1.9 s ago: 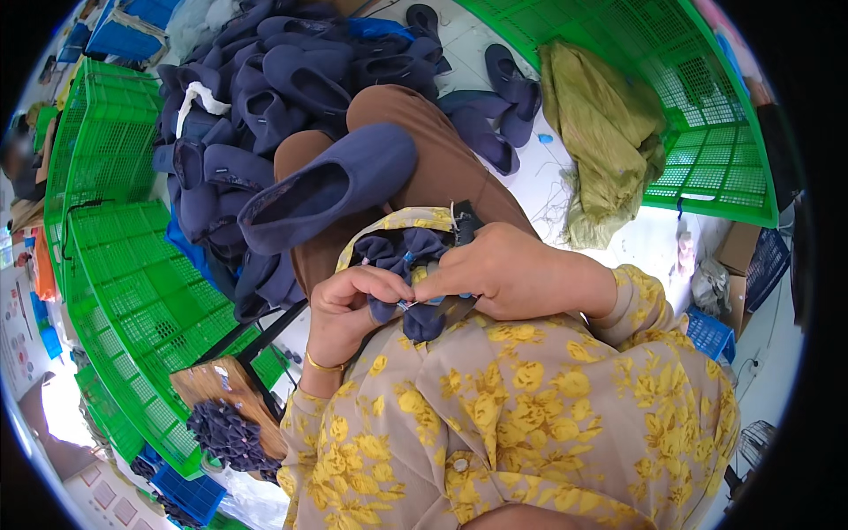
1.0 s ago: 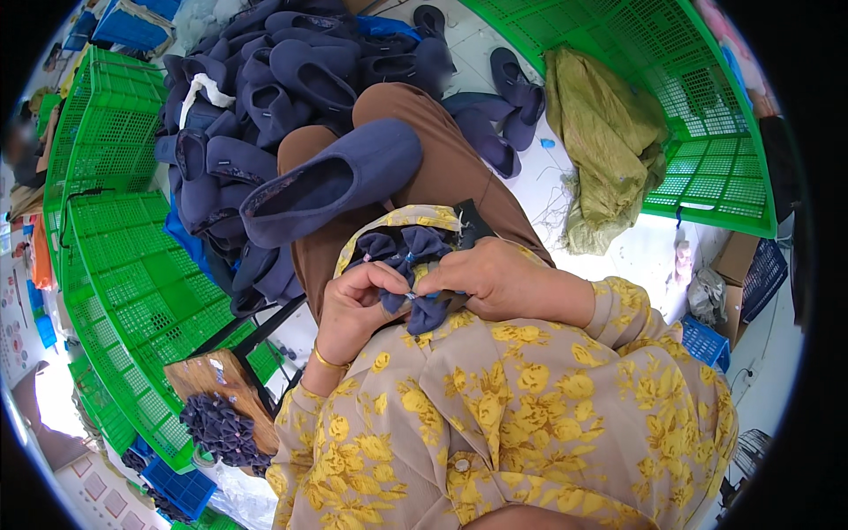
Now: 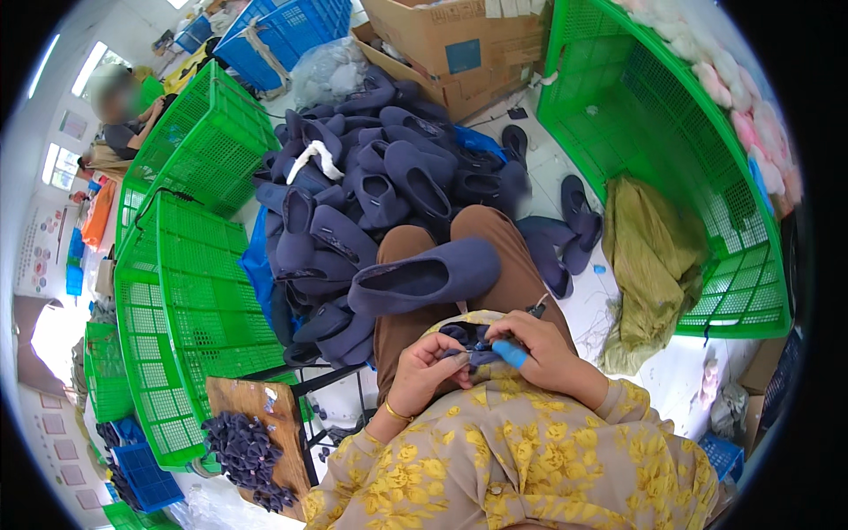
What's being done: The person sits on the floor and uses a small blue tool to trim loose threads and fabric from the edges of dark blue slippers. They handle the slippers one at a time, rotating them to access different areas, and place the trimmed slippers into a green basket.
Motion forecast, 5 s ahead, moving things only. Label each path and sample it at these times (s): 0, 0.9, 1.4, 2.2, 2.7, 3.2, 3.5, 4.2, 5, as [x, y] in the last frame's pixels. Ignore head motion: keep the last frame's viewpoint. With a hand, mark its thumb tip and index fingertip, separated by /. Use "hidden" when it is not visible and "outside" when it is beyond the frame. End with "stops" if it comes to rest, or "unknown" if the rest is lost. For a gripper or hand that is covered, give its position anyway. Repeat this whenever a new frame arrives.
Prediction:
dark blue fabric bow: [470, 358] [473, 354] [458, 359] [449, 313] [476, 271] [460, 282] [458, 283] [461, 287] [449, 290]
black thread snips: [529, 317] [506, 325] [505, 334] hidden [512, 275] [490, 284] [486, 285] [479, 295] [483, 301]
left hand: [462, 359]/[464, 353] [464, 350]/[466, 344] [466, 352]/[465, 346] [437, 307]/[440, 307] [424, 256]/[433, 264] [444, 283]/[452, 291] [443, 282]/[449, 290] [456, 283]/[452, 296] [442, 288]/[447, 287]
right hand: [500, 350]/[493, 333] [489, 350]/[478, 339] [482, 359]/[468, 357] [787, 200]/[788, 190] [488, 283]/[487, 270] [473, 288]/[473, 291] [470, 291]/[478, 294] [470, 303]/[475, 299] [476, 309]/[468, 297]

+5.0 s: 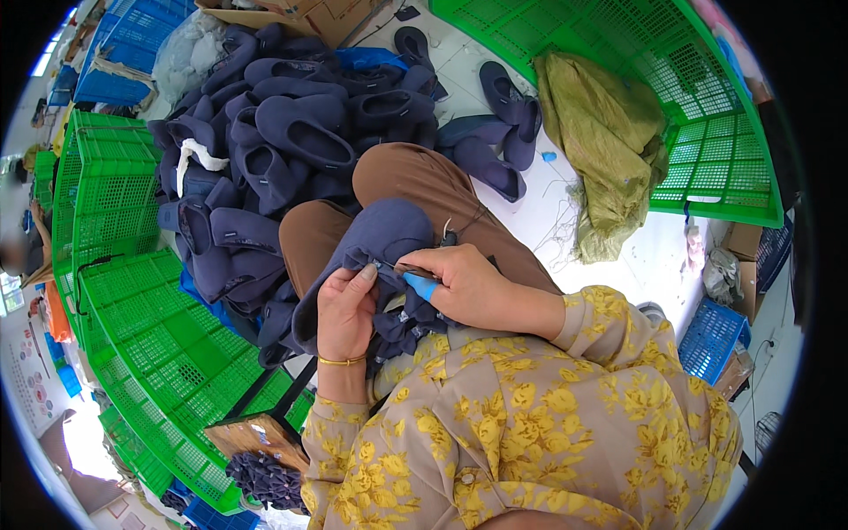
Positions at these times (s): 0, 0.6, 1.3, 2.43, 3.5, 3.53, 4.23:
dark blue fabric bow: [376, 268] [376, 268] [383, 273] [390, 268] [388, 270] [389, 270] [397, 259]
black thread snips: [421, 269] [414, 265] [421, 232] hidden [421, 281] [422, 281] [406, 279]
left hand: [367, 268]/[373, 263] [368, 272]/[374, 252] [379, 274]/[384, 254] [385, 271]/[390, 260] [383, 274]/[388, 255] [383, 274]/[388, 255] [398, 272]/[391, 272]
right hand: [416, 282]/[402, 269] [413, 275]/[398, 263] [393, 256]/[382, 245] unknown

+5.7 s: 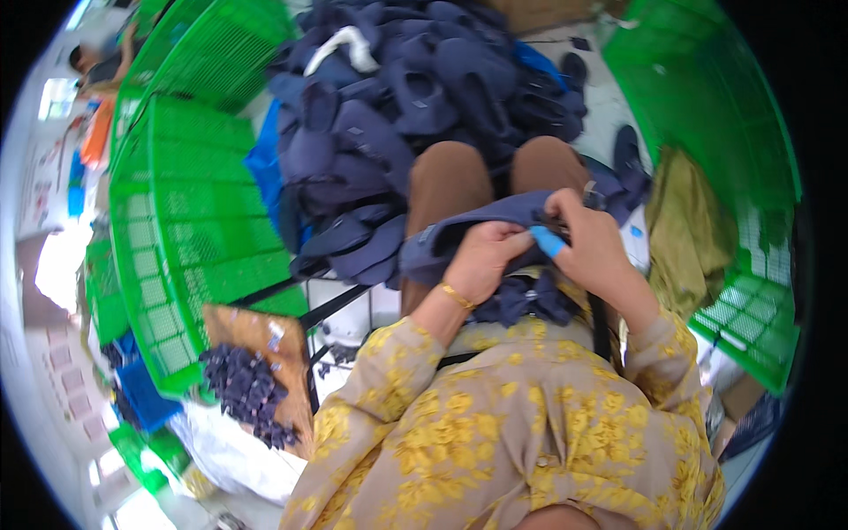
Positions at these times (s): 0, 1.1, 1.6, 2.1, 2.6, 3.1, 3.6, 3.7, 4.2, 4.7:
dark blue slipper: [474, 225] [485, 221] [469, 171] [446, 196] [447, 205] [468, 202] stops
dark blue fabric bow: [537, 225] hidden [511, 234] [474, 257] [444, 275] [455, 280] stops
black thread snips: [563, 221] [546, 233] [682, 150] hidden [496, 257] [498, 272] [495, 275] [494, 275] stops
sewing needle with thread: hidden hidden hidden hidden [463, 256] [463, 273] [460, 274] stops
left hand: [531, 237]/[539, 236] [522, 241]/[530, 237] [510, 241]/[485, 230] [436, 275]/[433, 264] [437, 284]/[432, 270] [445, 285]/[443, 272] stops
right hand: [544, 232]/[551, 207] [539, 253]/[521, 244] [653, 155]/[637, 152] unknown

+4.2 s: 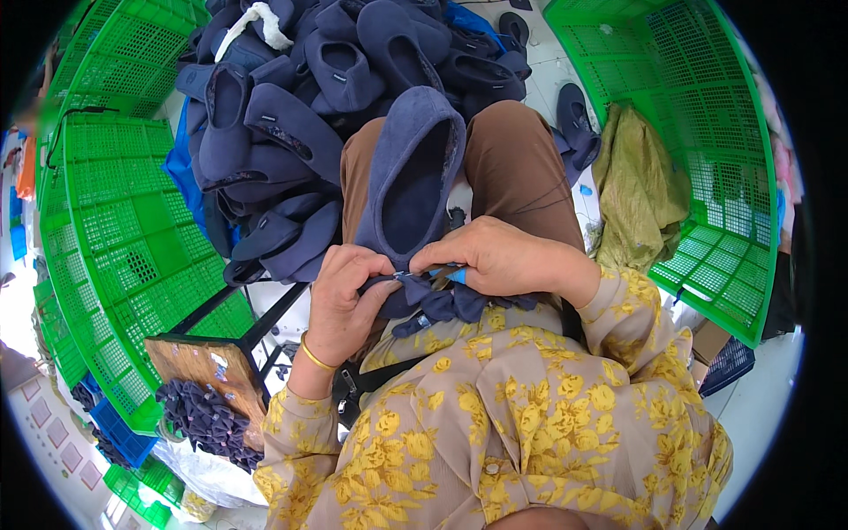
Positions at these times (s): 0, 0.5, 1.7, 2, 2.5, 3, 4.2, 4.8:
black thread snips: [445, 270] [440, 275] [433, 278] [419, 278] [423, 276] hidden [474, 237] [530, 215]
sewing needle with thread: [403, 273] [402, 277] hidden hidden hidden hidden [428, 241] hidden
left hand: [392, 283]/[388, 272] [393, 289]/[391, 275] [393, 289]/[390, 278] [397, 287]/[394, 274] [403, 272]/[405, 259] [411, 261]/[406, 253] [392, 279]/[388, 271] [393, 283]/[390, 274]
right hand: [461, 267]/[417, 266] [449, 272]/[412, 270] [439, 275]/[413, 273] [444, 277]/[413, 262] [434, 274]/[414, 268] [419, 263]/[406, 255] [445, 257]/[443, 256] [495, 223]/[484, 216]

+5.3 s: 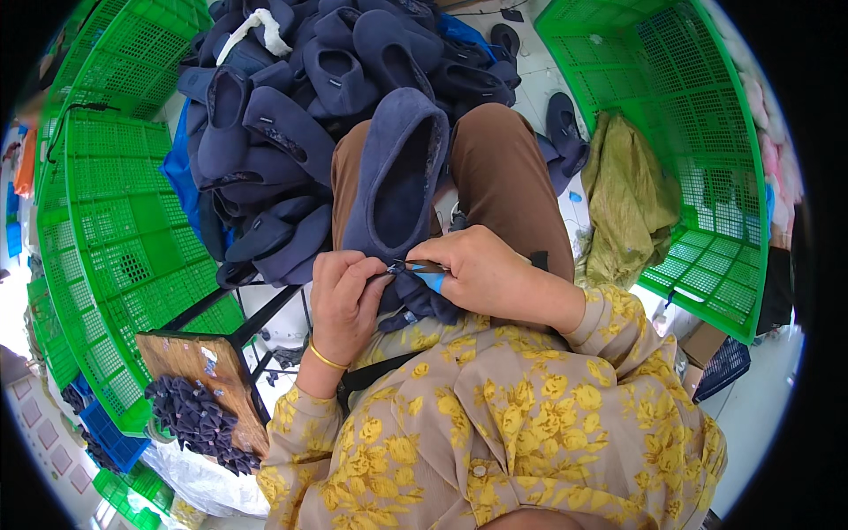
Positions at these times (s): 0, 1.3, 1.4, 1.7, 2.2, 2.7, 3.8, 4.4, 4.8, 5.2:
black thread snips: [427, 266] [394, 262] [391, 260] [389, 253] [457, 159] [425, 278] [408, 279] [404, 280] [411, 285] [408, 278]
right hand: [439, 274]/[417, 266] [410, 262]/[389, 244] [406, 262]/[387, 242] [398, 262]/[382, 255] [410, 179]/[409, 179] [434, 281]/[414, 269] [425, 288]/[416, 271] [422, 284]/[406, 263] [431, 290]/[417, 273] [425, 283]/[413, 267]

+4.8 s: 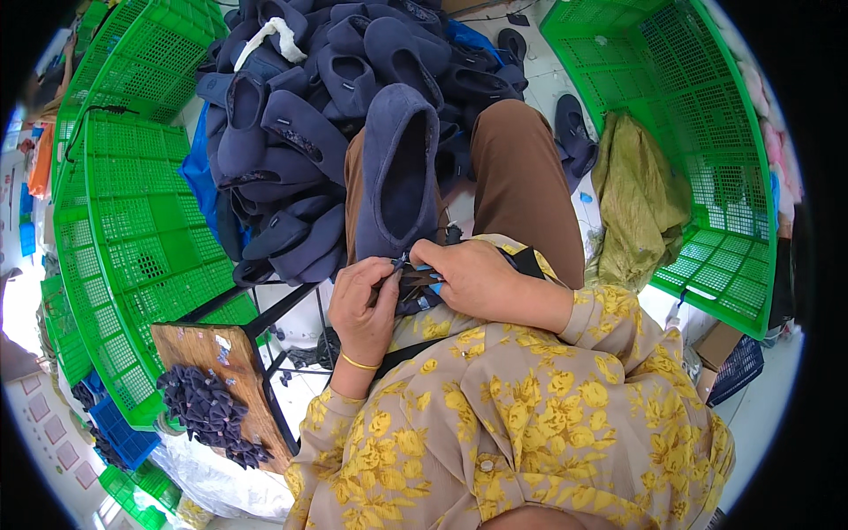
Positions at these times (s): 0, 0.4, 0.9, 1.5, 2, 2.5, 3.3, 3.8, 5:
dark blue slipper: [396, 179] [397, 179] [394, 175] [395, 178] [392, 178] [397, 159] [365, 186] [439, 185] [478, 171]
dark blue fabric bow: [399, 265] [403, 265] hidden hidden hidden hidden [408, 149] [458, 152] [502, 179]
black thread snips: [421, 276] [418, 269] [413, 248] [404, 250] [412, 268] [398, 237] [534, 178] [529, 186] [620, 229]
left hand: [393, 278]/[388, 269] [395, 279]/[393, 272] [394, 278]/[396, 270] [395, 282]/[397, 272] [393, 285]/[394, 269] [397, 276]/[397, 268] [414, 182]/[394, 180] [438, 158]/[428, 135] [480, 170]/[474, 163]
right hand: [440, 281]/[427, 263] [435, 274]/[423, 258] [406, 259]/[389, 243] [409, 260]/[404, 259] [408, 278]/[395, 272] [381, 236]/[364, 220] [487, 185]/[481, 182] [502, 187]/[497, 185] [604, 227]/[597, 227]

